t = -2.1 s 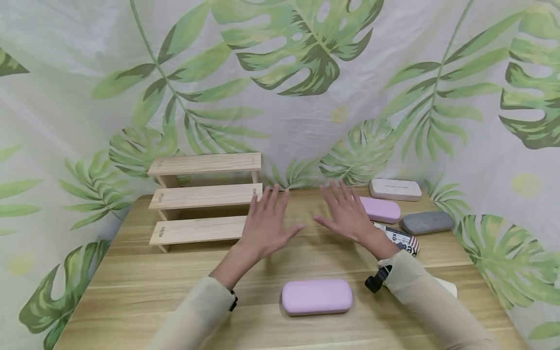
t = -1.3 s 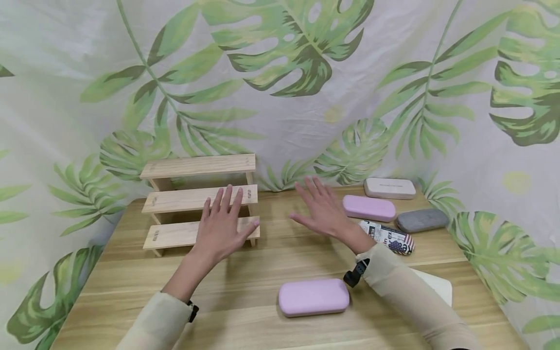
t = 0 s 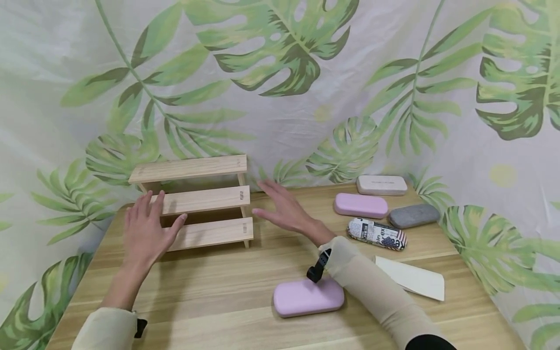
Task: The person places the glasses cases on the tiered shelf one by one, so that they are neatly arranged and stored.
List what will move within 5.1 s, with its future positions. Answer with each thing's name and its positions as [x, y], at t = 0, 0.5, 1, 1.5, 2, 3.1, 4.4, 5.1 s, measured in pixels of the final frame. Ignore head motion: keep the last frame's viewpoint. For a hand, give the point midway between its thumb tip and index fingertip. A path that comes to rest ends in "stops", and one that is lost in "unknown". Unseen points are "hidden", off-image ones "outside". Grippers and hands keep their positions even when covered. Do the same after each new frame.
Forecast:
three-tier wooden shelf: [193, 200] [193, 200] [193, 200] [194, 200] [196, 201] [214, 204] [251, 200] [269, 195]
left hand: [165, 203] [155, 206] [154, 209] [156, 211] [159, 214] [176, 218] [213, 213] [232, 208]
right hand: [246, 196] [236, 197] [231, 200] [231, 199] [233, 199] [251, 203] [285, 199] [301, 195]

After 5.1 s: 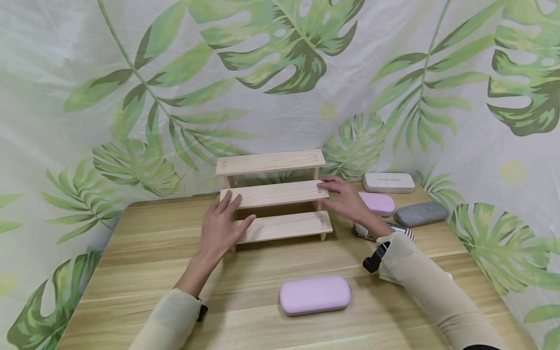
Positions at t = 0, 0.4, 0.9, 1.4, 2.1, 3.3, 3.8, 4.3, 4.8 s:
three-tier wooden shelf: [275, 193] [282, 191] stops
left hand: [238, 207] [245, 204] [248, 202] [246, 205] [236, 216] [233, 233] stops
right hand: [307, 193] [313, 191] [317, 190] [317, 190] [317, 199] [305, 247] [300, 270] [298, 287] [298, 292]

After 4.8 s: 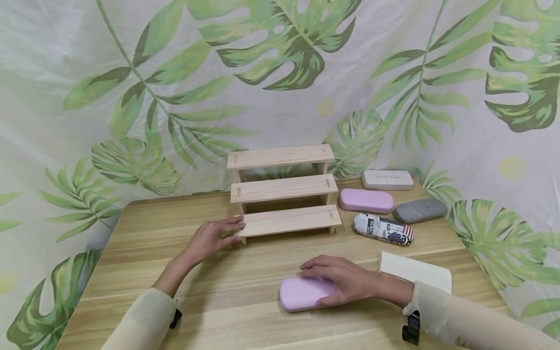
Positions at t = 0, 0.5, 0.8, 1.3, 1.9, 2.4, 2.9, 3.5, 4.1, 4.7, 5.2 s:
pink glasses case: [315, 293] [315, 292] [315, 292] [315, 292] [311, 281] [303, 260] [295, 244] [289, 227] [284, 210] [277, 186] [268, 171]
right hand: [297, 289] [299, 292] [298, 291] [298, 291] [294, 280] [287, 260] [282, 245] [275, 228] [271, 210] [265, 187] [257, 173]

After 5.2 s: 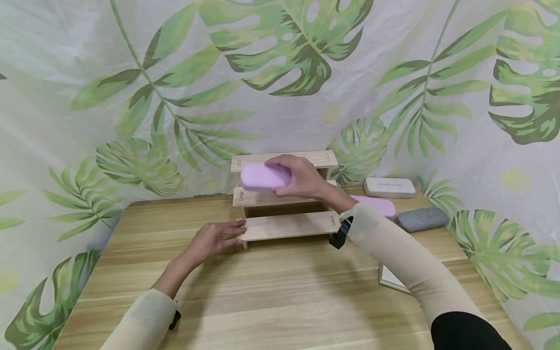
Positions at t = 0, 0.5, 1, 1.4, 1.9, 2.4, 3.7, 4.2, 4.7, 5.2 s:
pink glasses case: [272, 176] [266, 167] [260, 160] [256, 157] [251, 155] [247, 157] stops
right hand: [260, 177] [253, 168] [247, 161] [243, 157] [238, 154] [234, 156] [235, 153] [247, 156] [264, 165] [280, 175]

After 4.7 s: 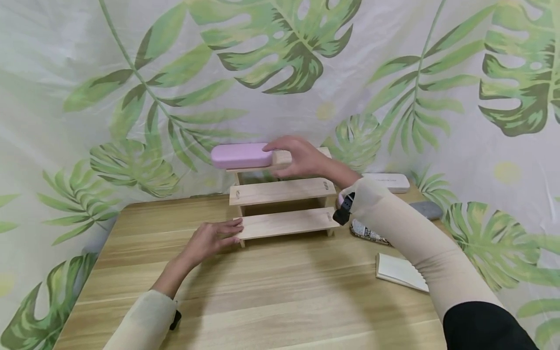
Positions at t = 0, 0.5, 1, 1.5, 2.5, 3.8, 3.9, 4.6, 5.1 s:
right hand: [259, 163] [275, 173] [296, 190] [320, 205] [354, 238] [380, 266] stops

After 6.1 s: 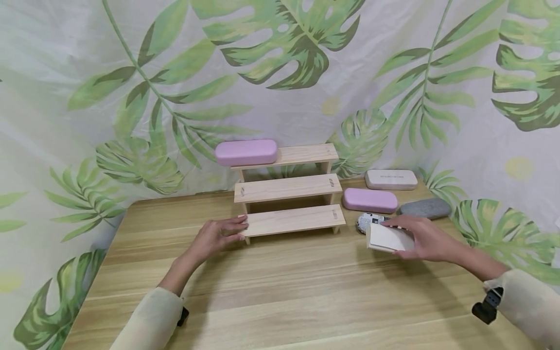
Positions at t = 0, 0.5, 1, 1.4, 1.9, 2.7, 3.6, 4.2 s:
white angular folding glasses case: [401, 241] [391, 223] [382, 210] [374, 200] [365, 189] [350, 172] [334, 154] [322, 150]
right hand: [377, 237] [368, 220] [359, 207] [352, 198] [343, 188] [330, 171] [315, 156] [303, 151]

